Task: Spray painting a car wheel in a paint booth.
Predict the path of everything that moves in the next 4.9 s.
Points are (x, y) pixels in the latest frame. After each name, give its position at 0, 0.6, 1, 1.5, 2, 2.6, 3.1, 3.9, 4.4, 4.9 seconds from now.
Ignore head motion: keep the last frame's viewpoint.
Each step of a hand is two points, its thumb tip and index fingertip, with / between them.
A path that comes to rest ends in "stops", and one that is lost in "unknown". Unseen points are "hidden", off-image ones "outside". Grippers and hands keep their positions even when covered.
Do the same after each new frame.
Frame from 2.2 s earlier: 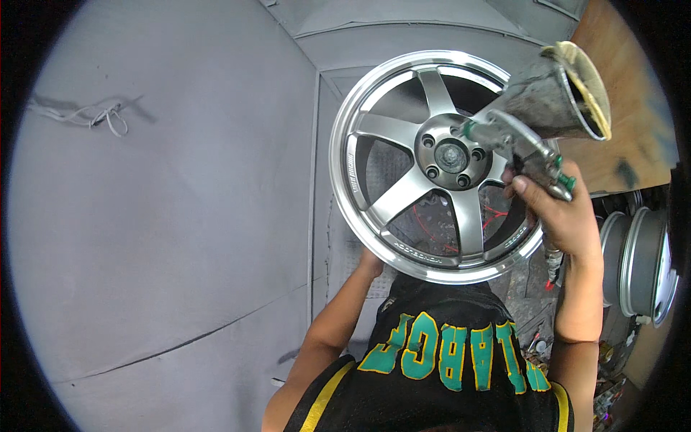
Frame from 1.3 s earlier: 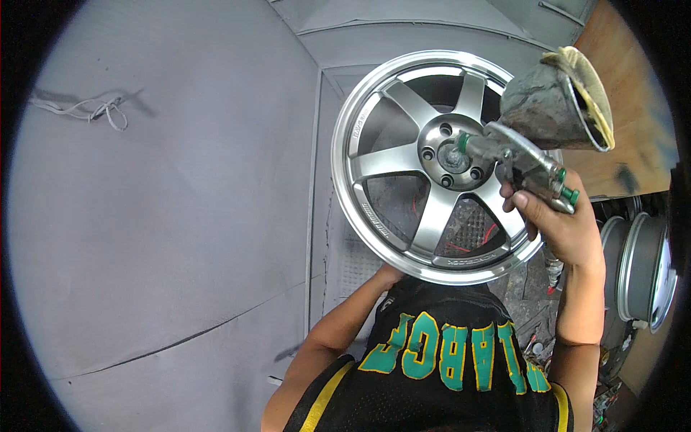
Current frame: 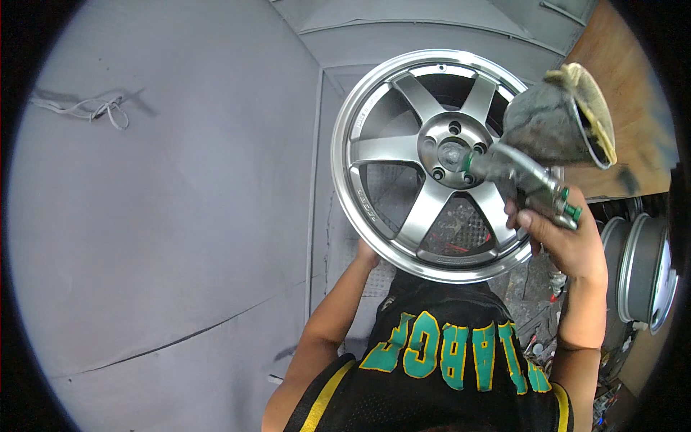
metal spray gun with paint cup: (537, 160) (538, 140) (547, 147) (516, 147) (564, 148) (519, 145) (502, 205) (569, 148) (522, 179) (568, 147)
red air hose: (488, 235) (492, 228) (491, 227) (473, 227) (545, 270) (530, 291) (466, 244) (545, 256) (536, 299) (542, 256)
left hand: (375, 226)/(383, 223) (398, 245)/(406, 243) (374, 225)/(381, 222) (382, 236)/(391, 234) (381, 235)/(385, 232) (379, 232)/(387, 228) (381, 235)/(382, 231) (382, 247)/(385, 245) (375, 231)/(383, 227) (397, 249)/(402, 249)
right hand: (519, 220)/(517, 198) (523, 191)/(526, 167) (531, 194)/(532, 184) (501, 205)/(501, 174) (545, 185)/(547, 171) (500, 197)/(506, 174) (493, 269)/(487, 232) (550, 184)/(549, 172) (502, 234)/(501, 214) (547, 192)/(549, 172)

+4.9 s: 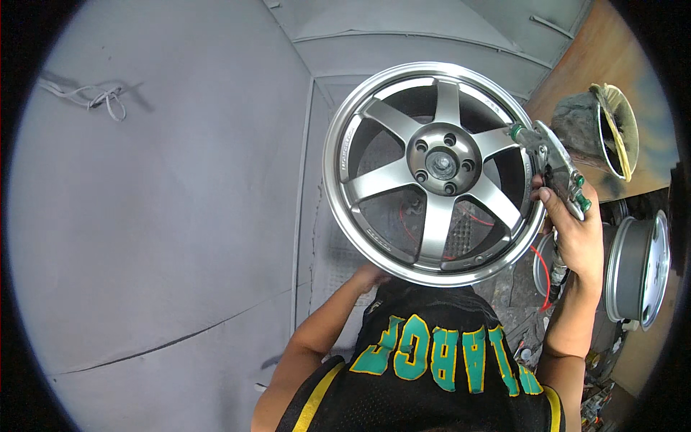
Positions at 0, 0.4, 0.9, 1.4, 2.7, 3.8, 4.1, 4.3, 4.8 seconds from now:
silver six-spoke car wheel: (437, 170) (438, 173) (443, 157) (425, 123) (327, 151) (387, 168) (363, 166) (358, 166) (355, 168)
metal spray gun with paint cup: (561, 153) (533, 143) (608, 158) (597, 239) (530, 114) (580, 236) (572, 266) (585, 248) (606, 224)
red air hose: (539, 257) (533, 275) (482, 284) (486, 283) (535, 219) (553, 252) (606, 262) (564, 214) (576, 237)
left hand: (387, 259)/(391, 259) (349, 205)/(358, 203) (357, 194)/(365, 193) (369, 193)/(375, 197) (359, 256)/(360, 256) (451, 246)/(457, 242) (420, 245)/(433, 237) (393, 257)/(408, 253) (355, 259)/(362, 250)
right hand: (542, 196)/(543, 177) (519, 204)/(515, 184) (585, 188)/(602, 184) (568, 282)/(592, 258) (537, 158)/(524, 139) (577, 269)/(568, 247) (578, 297)/(564, 273) (588, 276)/(576, 254) (602, 250)/(595, 242)

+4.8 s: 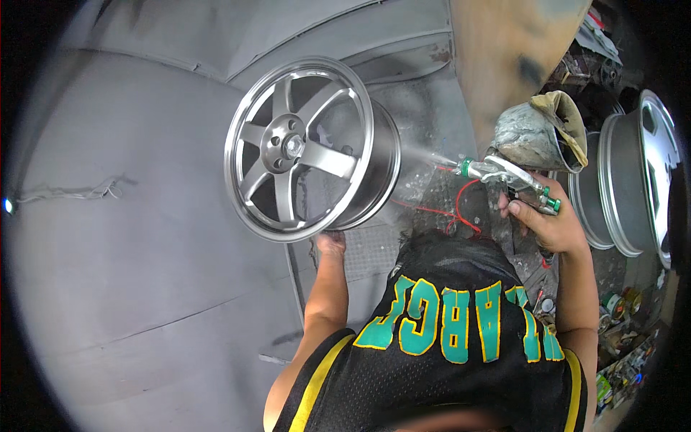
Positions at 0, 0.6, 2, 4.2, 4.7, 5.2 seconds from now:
silver six-spoke car wheel: (303, 148) (312, 150) (320, 146) (323, 149) (322, 148) (318, 166)
metal spray gun with paint cup: (520, 170) (538, 142) (544, 142) (556, 169) (520, 234) (539, 132)
red air hose: (462, 191) (492, 188) (494, 183) (496, 191) (465, 193) (493, 163)
left hand: (318, 226)/(325, 217) (358, 228)/(362, 224) (365, 227)/(369, 221) (332, 228)/(342, 223) (358, 233)/(362, 228) (316, 247)/(326, 236)
right hand: (511, 207)/(505, 195) (526, 178)/(523, 162) (531, 190)/(532, 162) (546, 223)/(544, 191) (519, 282)/(506, 248) (543, 176)/(535, 140)

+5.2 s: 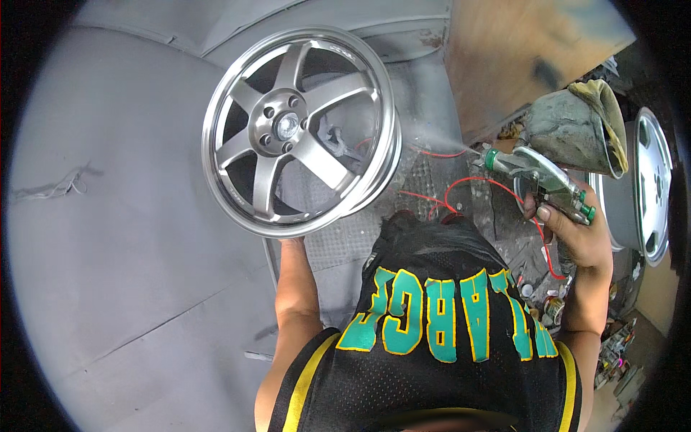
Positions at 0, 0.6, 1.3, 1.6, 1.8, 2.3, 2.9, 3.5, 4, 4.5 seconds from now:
silver six-spoke car wheel: (297, 131) (296, 131) (300, 129) (292, 138) (286, 151) (306, 150) (306, 150) (318, 131) (341, 126) (341, 127)
metal spray gun with paint cup: (548, 167) (548, 120) (542, 99) (516, 95) (484, 108) (479, 150) (488, 143) (349, 119) (309, 70) (298, 89)
red air hose: (491, 181) (496, 168) (488, 176) (477, 155) (455, 153) (456, 161) (471, 178) (401, 221) (352, 189) (340, 182)
left hand: (278, 214)/(291, 203) (314, 215)/(321, 209) (286, 214)/(296, 203) (304, 215)/(311, 208) (340, 217)/(341, 210) (413, 163)/(419, 167) (447, 222)/(445, 211) (338, 228)/(340, 224) (318, 207)/(321, 201) (321, 208)/(327, 202)
right hand: (540, 213)/(541, 173) (542, 168)/(539, 148) (531, 141)/(526, 126) (506, 129)/(496, 109) (489, 137)/(478, 129) (494, 173)/(483, 167) (502, 174)/(479, 160) (384, 170)/(369, 160) (331, 118)/(331, 111) (321, 134)/(325, 118)

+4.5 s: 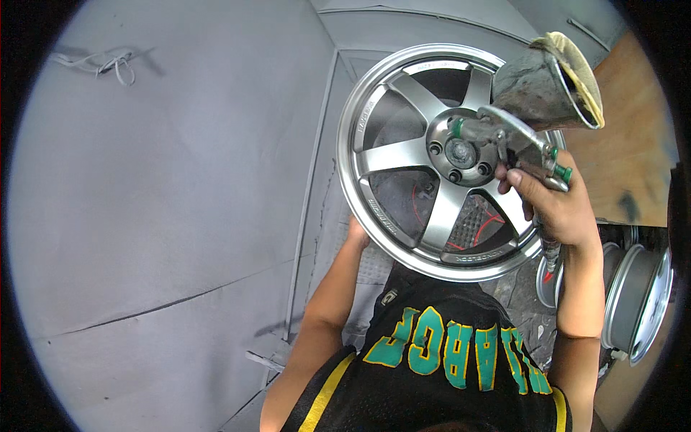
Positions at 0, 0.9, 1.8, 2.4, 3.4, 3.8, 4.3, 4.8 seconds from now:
silver six-spoke car wheel: (455, 158) (456, 140) (377, 19) (382, 19) (382, 28) (383, 26) (383, 20) (380, 32)
metal spray gun with paint cup: (521, 127) (553, 105) outside outside outside outside outside outside
red air hose: (488, 220) (471, 183) outside outside outside outside outside outside
left hand: (369, 204)/(376, 202) (366, 183)/(374, 183) (393, 3)/(389, 10) (407, 7)/(406, 15) (400, 7)/(400, 17) (383, 4)/(382, 13) (409, 12)/(408, 20) (381, 6)/(378, 15)
right hand: (512, 176)/(514, 164) (523, 135)/(525, 133) outside outside outside outside outside outside

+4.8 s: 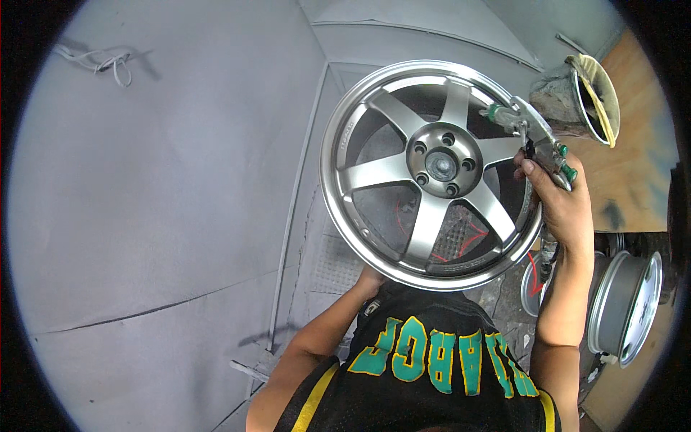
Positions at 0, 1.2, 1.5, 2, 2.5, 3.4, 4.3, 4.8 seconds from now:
metal spray gun with paint cup: (543, 126) (557, 137) (527, 175) (544, 139) (550, 145) (592, 201) (532, 318) (594, 307)
red air hose: (475, 234) (483, 235) (487, 235) (540, 258) (476, 215) (537, 263) (515, 293) (554, 315)
left hand: (385, 256)/(390, 253) (374, 251)/(379, 242) (355, 230)/(362, 223) (381, 253)/(384, 247) (354, 221)/(362, 219) (400, 256)/(404, 252) (487, 274)/(481, 274) (430, 293)/(427, 291)
right hand: (527, 163)/(527, 154) (537, 172)/(537, 164) (516, 230)/(508, 210) (524, 180)/(529, 165) (526, 184)/(529, 171) (568, 221)/(570, 204) (521, 343)/(520, 332) (576, 346)/(577, 318)

